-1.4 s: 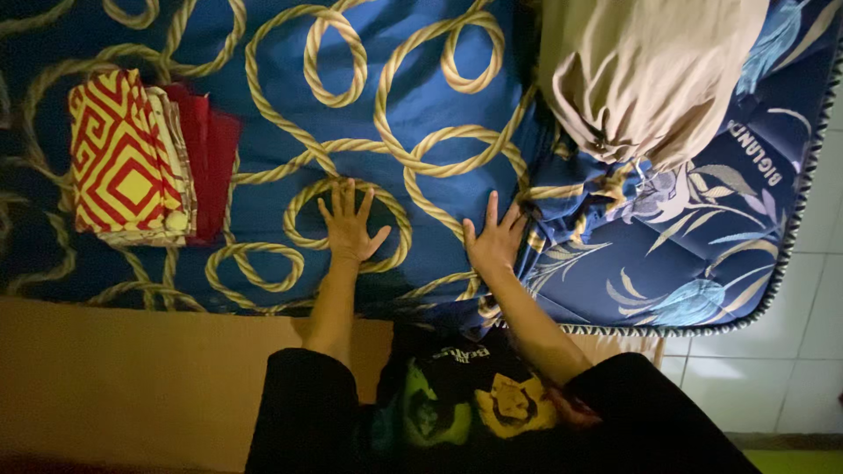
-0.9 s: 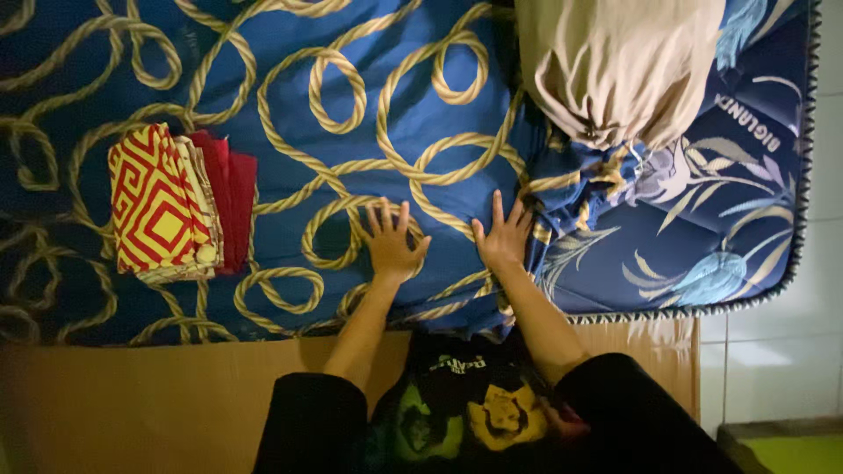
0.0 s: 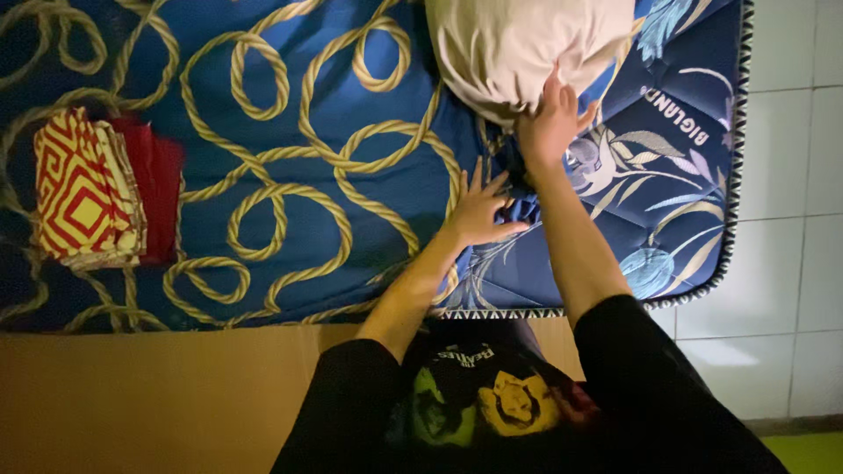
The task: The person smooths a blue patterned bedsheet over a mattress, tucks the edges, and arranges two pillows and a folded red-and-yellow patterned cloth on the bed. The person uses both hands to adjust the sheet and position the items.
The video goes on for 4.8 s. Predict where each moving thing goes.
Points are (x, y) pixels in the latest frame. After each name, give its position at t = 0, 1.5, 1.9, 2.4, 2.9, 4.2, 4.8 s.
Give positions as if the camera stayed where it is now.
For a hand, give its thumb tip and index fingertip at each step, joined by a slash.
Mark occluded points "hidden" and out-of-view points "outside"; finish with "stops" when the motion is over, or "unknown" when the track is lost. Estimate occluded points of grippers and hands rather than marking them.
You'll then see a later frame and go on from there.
blue rope-patterned bedsheet: (290, 171) (391, 216) (391, 231) (386, 225) (391, 241) (434, 208) (416, 180)
beige bolster pillow: (529, 50) (355, 84) stops
left hand: (516, 232)/(502, 208) (482, 304)/(486, 280) (488, 302)/(487, 297) (482, 328)/(494, 303) (479, 337)/(479, 333) (578, 303)/(587, 259) (506, 209)/(491, 176)
right hand: (524, 116)/(557, 71) (667, 238)/(693, 210) (542, 308)/(559, 272) (614, 281)/(642, 278) (592, 298)/(554, 274) (738, 221)/(732, 216) (628, 208)/(636, 181)

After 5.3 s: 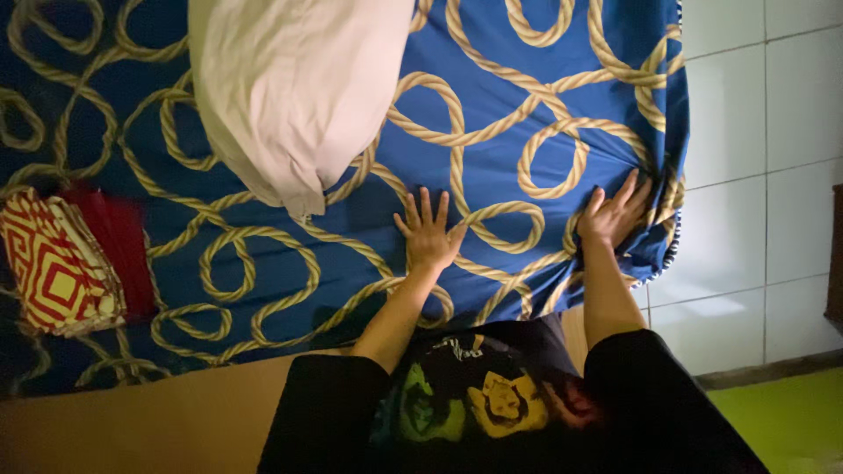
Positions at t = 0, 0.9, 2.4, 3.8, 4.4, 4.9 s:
blue rope-patterned bedsheet: (369, 204) (420, 222) (445, 226) (462, 205) (453, 231) (437, 247)
left hand: (462, 227)/(442, 195) (490, 244)/(461, 216) (587, 307)/(589, 294) (552, 238)/(535, 211) (563, 250)/(555, 231) (534, 314)/(534, 312)
right hand: (594, 191)/(636, 173) (658, 225)/(667, 221) (670, 232)/(657, 222) (690, 141)/(689, 138) (609, 210)/(618, 195) (594, 309)/(589, 299)

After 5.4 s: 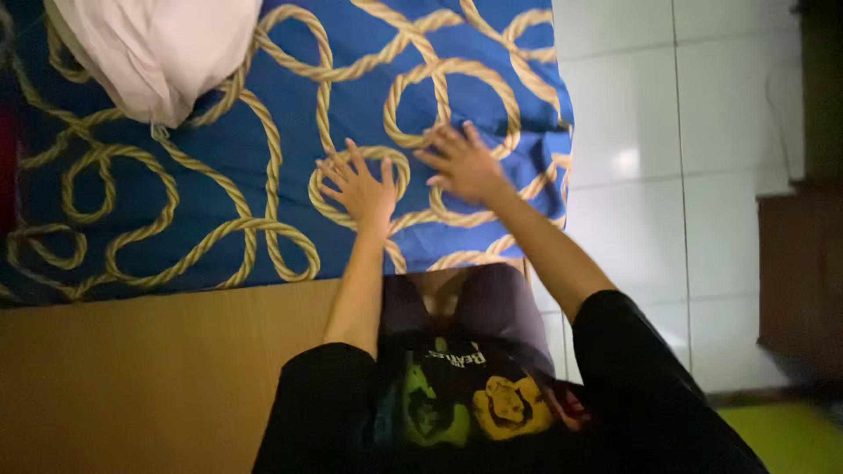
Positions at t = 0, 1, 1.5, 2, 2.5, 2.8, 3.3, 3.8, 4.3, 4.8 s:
blue rope-patterned bedsheet: (303, 151) (281, 108) (303, 118) (337, 112) (328, 102) (331, 102) (348, 102) (368, 76) (405, 64) (449, 110)
left hand: (390, 161)/(351, 139) (392, 171)/(358, 155) (392, 169)/(356, 147) (391, 172)/(354, 147) (398, 173)/(363, 150) (391, 170)/(356, 147) (399, 165)/(355, 147) (437, 183)/(399, 177) (426, 214)/(395, 252) (506, 249)/(491, 250)
right hand: (434, 185)/(423, 152) (421, 25)/(416, 2) outside outside outside outside (454, 25)/outside (472, 16)/outside (488, 125)/(454, 113) (555, 193)/(537, 183)

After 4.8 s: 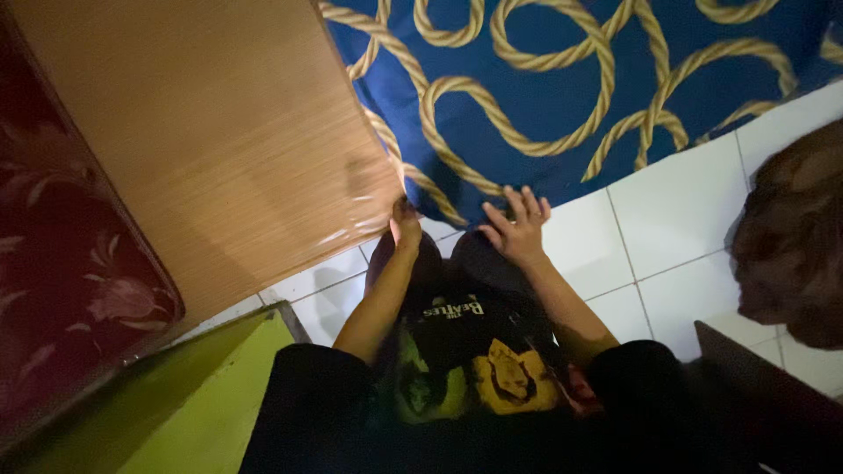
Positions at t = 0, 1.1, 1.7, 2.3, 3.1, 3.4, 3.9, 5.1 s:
blue rope-patterned bedsheet: (540, 92) (567, 147) (547, 173) (596, 121) outside outside outside outside
left hand: (411, 203)/(406, 190) (443, 240)/(444, 203) (472, 228)/(456, 181) (524, 184)/(516, 135) (550, 92)/(534, 45) (612, 32)/outside (588, 48)/outside outside
right hand: (480, 227)/(486, 205) (470, 214)/(472, 212) (459, 206)/(453, 215) (580, 174)/(573, 173) outside (762, 5)/outside outside outside

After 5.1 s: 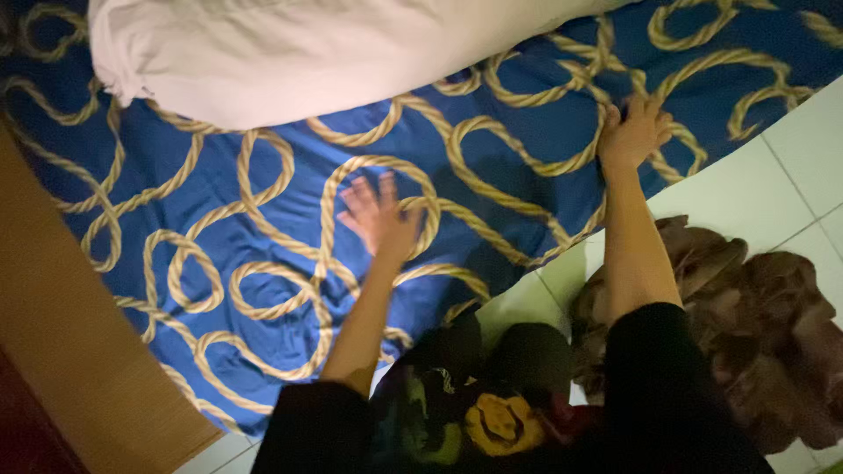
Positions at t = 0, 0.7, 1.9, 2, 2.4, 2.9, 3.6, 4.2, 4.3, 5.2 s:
blue rope-patterned bedsheet: (369, 211) (572, 71) outside outside outside outside outside outside outside outside
beige bolster pillow: (316, 46) (316, 46) (316, 46) (316, 46) (316, 46) outside (317, 61) (363, 40) stops
left hand: (418, 208)/(384, 179) (570, 113)/(550, 69) (563, 125)/(543, 80) (558, 129)/(539, 83) (558, 128)/(535, 86) (382, 87)/(390, 76) (297, 136)/(257, 144) (683, 17)/outside (696, 16)/outside outside
right hand: (611, 109)/(628, 100) (738, 54)/(745, 51) (710, 7)/outside outside outside outside (538, 108)/(543, 59) outside outside outside

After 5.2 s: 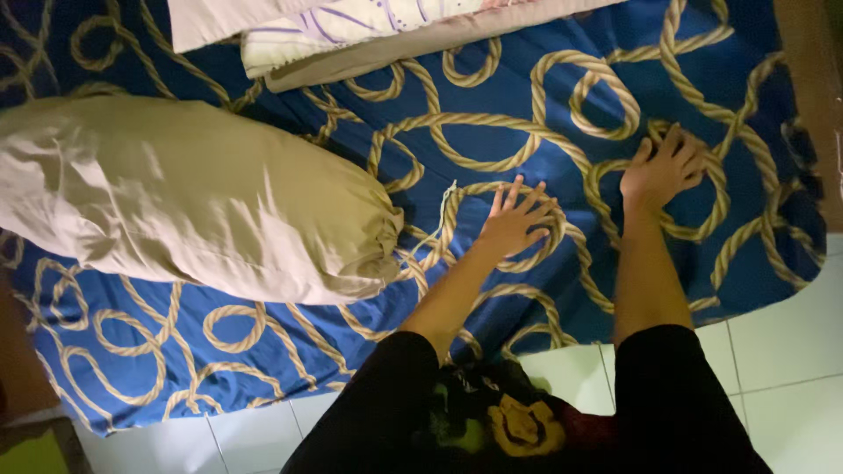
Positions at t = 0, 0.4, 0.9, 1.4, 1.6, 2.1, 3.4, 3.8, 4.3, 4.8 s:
blue rope-patterned bedsheet: (435, 204) (446, 184) (492, 201) (497, 184) (524, 189) (543, 289) (683, 325) (709, 286) (656, 228) (738, 243)
left hand: (546, 237)/(553, 205) (548, 230)/(553, 197) (512, 132)/(489, 127) (542, 118)/(532, 103) (595, 201)/(581, 166) (653, 314)/(664, 284) (680, 291)/(684, 273) (777, 286)/(784, 256) (781, 230)/(772, 220) (727, 209)/(693, 180)
right hand: (642, 139)/(673, 127) (643, 132)/(674, 118) (642, 84)/(670, 65) (709, 34)/(716, 27) (684, 104)/(706, 76) (734, 217)/(749, 208) (791, 221)/(763, 211) (753, 213)/(726, 208) (743, 113)/(737, 119) (758, 87)/(765, 82)

